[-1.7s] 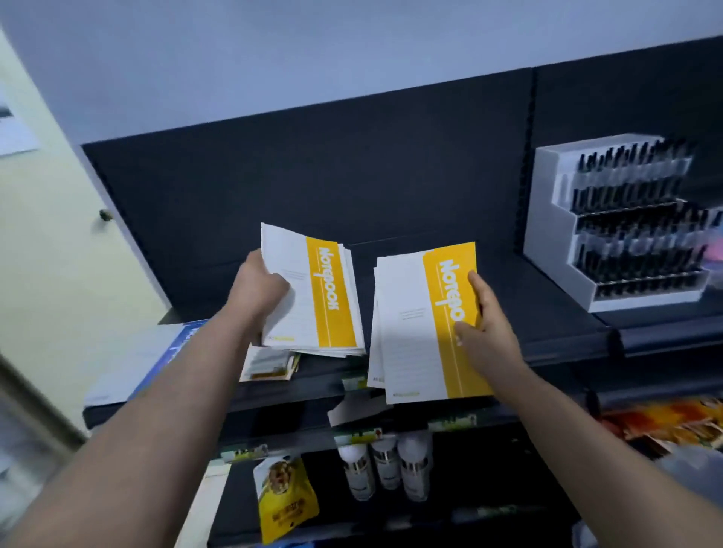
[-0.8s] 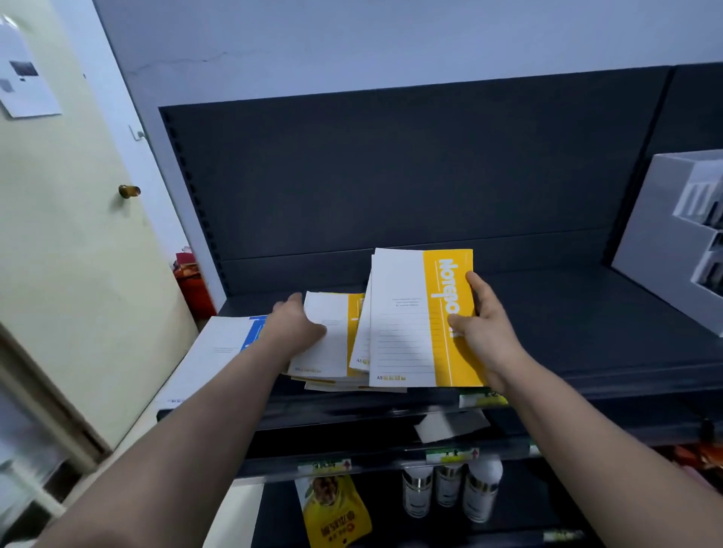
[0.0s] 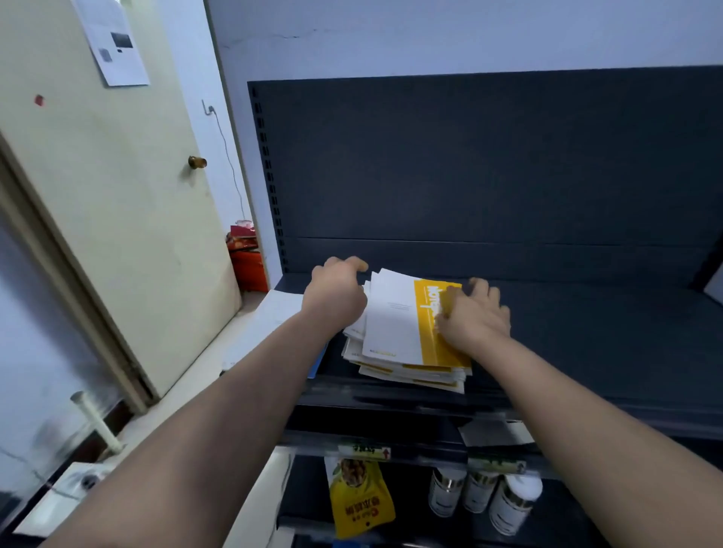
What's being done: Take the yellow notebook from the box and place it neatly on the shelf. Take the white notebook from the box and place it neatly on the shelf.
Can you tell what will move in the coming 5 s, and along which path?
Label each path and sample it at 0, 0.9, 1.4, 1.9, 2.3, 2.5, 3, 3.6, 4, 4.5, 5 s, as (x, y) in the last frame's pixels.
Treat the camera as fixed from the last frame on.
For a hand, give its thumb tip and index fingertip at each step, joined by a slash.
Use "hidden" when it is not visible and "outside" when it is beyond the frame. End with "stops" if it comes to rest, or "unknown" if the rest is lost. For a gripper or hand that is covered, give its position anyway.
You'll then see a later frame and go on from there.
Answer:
left hand: (352, 281)/(361, 258) outside outside outside outside outside outside outside outside outside outside
right hand: (443, 311)/(450, 295) outside outside outside outside outside outside unknown

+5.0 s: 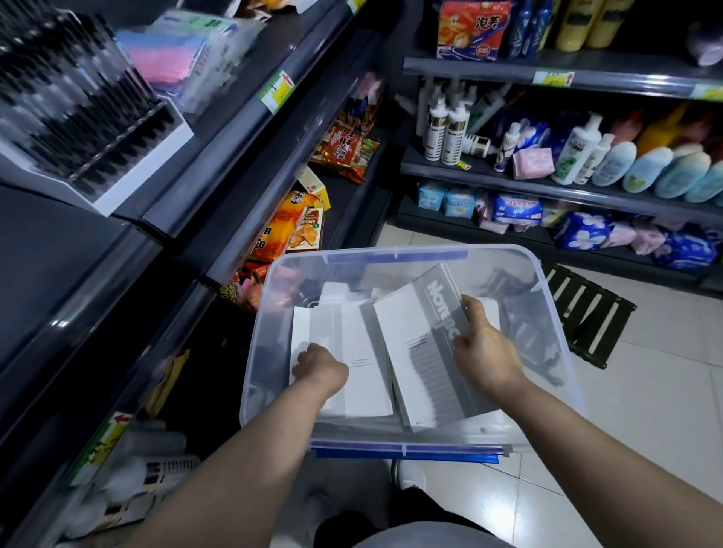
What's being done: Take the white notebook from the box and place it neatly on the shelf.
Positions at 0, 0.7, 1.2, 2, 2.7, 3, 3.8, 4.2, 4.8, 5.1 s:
white and gray notebook bunch: (433, 348) (458, 354) (403, 327) (138, 301) outside outside outside stops
white and gray notebook bunch: (348, 359) (371, 355) (289, 301) outside outside hidden hidden hidden hidden hidden
white and gray notebook stack: (414, 349) (414, 349) (414, 349) (414, 349) (414, 349) (414, 349) (414, 349) (414, 349) (414, 349) (429, 350)
left hand: (334, 371)/(315, 355) (353, 365)/(347, 356) (254, 305)/(246, 250) outside outside outside outside (246, 275)/(252, 240) (358, 367)/(367, 352) (390, 368)/(390, 360)
right hand: (462, 334)/(462, 291) (485, 343)/(486, 303) (434, 315)/(427, 271) (163, 280)/(132, 226) outside outside (16, 315)/outside (352, 266)/(347, 232) (465, 365)/(461, 332) (472, 379)/(467, 332)

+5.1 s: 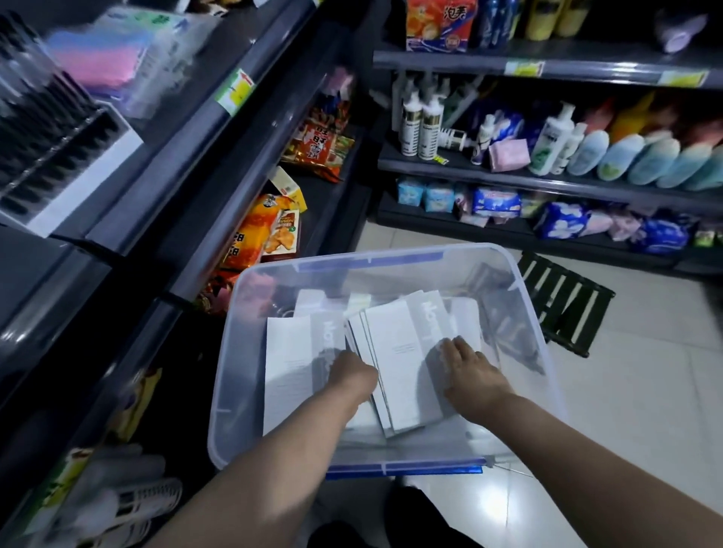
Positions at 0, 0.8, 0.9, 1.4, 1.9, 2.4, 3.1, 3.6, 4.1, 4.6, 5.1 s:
white and gray notebook stack: (404, 362) (358, 347) (318, 336) (208, 369) (189, 367) (164, 350) outside outside outside hidden hidden
white and gray notebook: (299, 364) (299, 364) (299, 364) (309, 375) (295, 373) (286, 327) outside outside outside outside outside
left hand: (368, 378)/(370, 369) (336, 343)/(328, 313) (292, 340)/(279, 301) (163, 379)/(144, 352) (140, 377)/(131, 344) (118, 360)/(24, 297) outside outside outside outside outside
right hand: (452, 385)/(446, 335) (428, 379)/(420, 334) (410, 383)/(399, 337) (326, 381)/(341, 358) (315, 367)/(326, 355) (318, 317)/(306, 255) outside outside outside outside outside

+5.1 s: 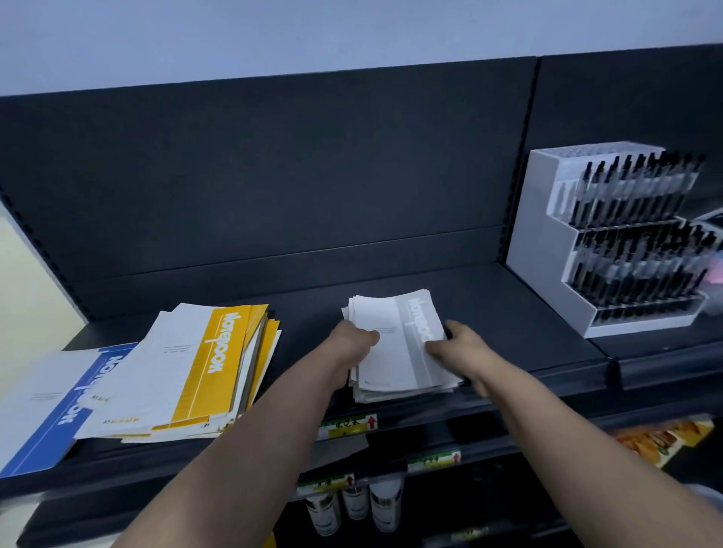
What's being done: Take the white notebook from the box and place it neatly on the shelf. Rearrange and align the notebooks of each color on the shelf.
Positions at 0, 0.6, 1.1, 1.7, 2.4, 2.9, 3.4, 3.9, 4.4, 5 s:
yellow notebook bunch: (181, 368) (181, 368) (181, 368) (192, 366) (311, 339) (371, 329) (357, 319) stops
white and gray notebook: (399, 342) (470, 329) (502, 321) stops
blue notebook stack: (51, 407) (51, 407) (51, 407) (51, 407) (51, 407) (51, 407) (51, 407) outside outside outside
left hand: (378, 334)/(369, 337) (451, 331)/(453, 327) (362, 285)/(355, 273) (151, 328)/(131, 339) (281, 309)/(285, 337) (277, 315)/(264, 319) outside outside outside outside
right hand: (428, 344)/(428, 332) (498, 331)/(505, 331) (420, 309)/(414, 284) (195, 356)/(234, 318) (316, 330)/(339, 298) (321, 317)/(321, 300) (91, 410)/(120, 374) (54, 413)/(95, 372) (57, 397)/(70, 382) (59, 346)/(100, 286)

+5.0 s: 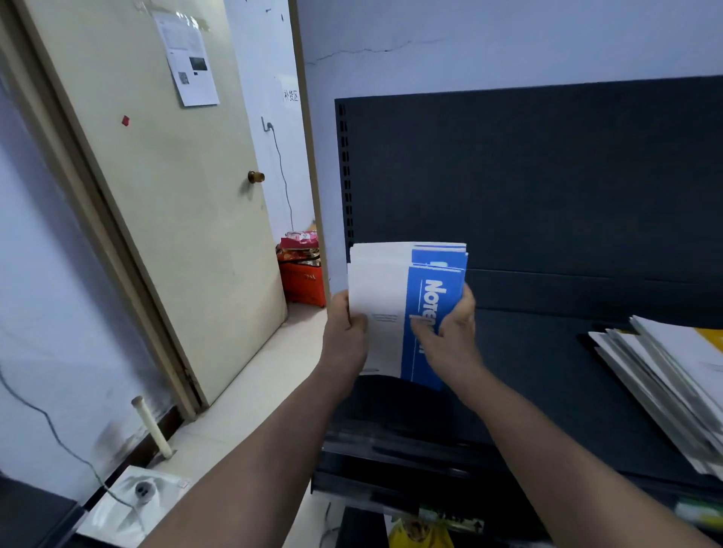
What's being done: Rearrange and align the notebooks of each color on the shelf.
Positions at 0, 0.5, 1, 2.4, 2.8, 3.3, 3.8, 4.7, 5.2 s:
yellow notebook bunch: (686, 373) (686, 373) (686, 373) (686, 373) (686, 373) (686, 373) (709, 389) (663, 363) (707, 379)
blue notebook stack: (404, 314) (408, 323) (376, 347) (366, 371) (374, 374) (359, 371) stops
left hand: (358, 313)/(362, 293) (375, 329)/(367, 303) (346, 335)/(327, 285) (337, 355)/(327, 338) (370, 335)/(364, 310) (586, 361)/(570, 339) (696, 360)/(648, 372) (625, 338)/(615, 336) (669, 352)/(686, 361)
right hand: (413, 324)/(451, 276) (411, 349)/(446, 306) (378, 350)/(428, 299) (380, 363)/(397, 355) (416, 361)/(425, 342) (702, 368)/(697, 344) outside outside outside

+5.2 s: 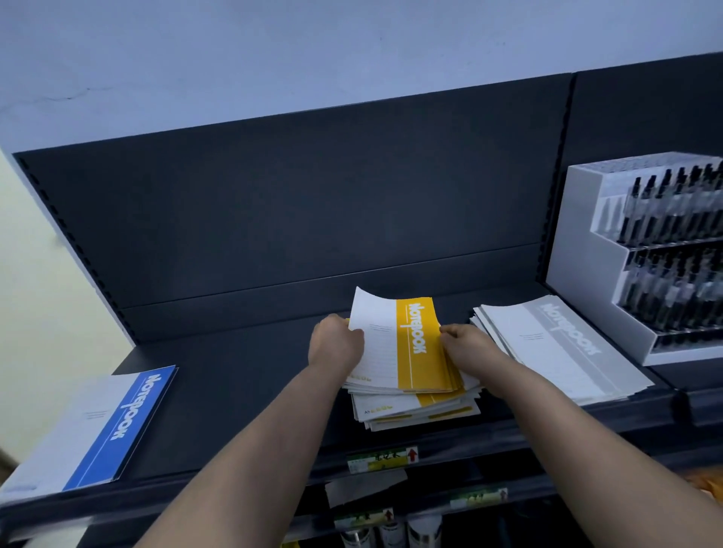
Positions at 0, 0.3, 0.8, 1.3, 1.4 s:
left hand: (350, 334)/(354, 339) (353, 337)/(351, 344) (367, 330)/(349, 338) (381, 329)/(364, 329) (388, 327)/(369, 323)
right hand: (446, 331)/(439, 331) (446, 337)/(435, 324) (434, 328)/(429, 336) (423, 328)/(440, 322) (425, 328)/(438, 323)

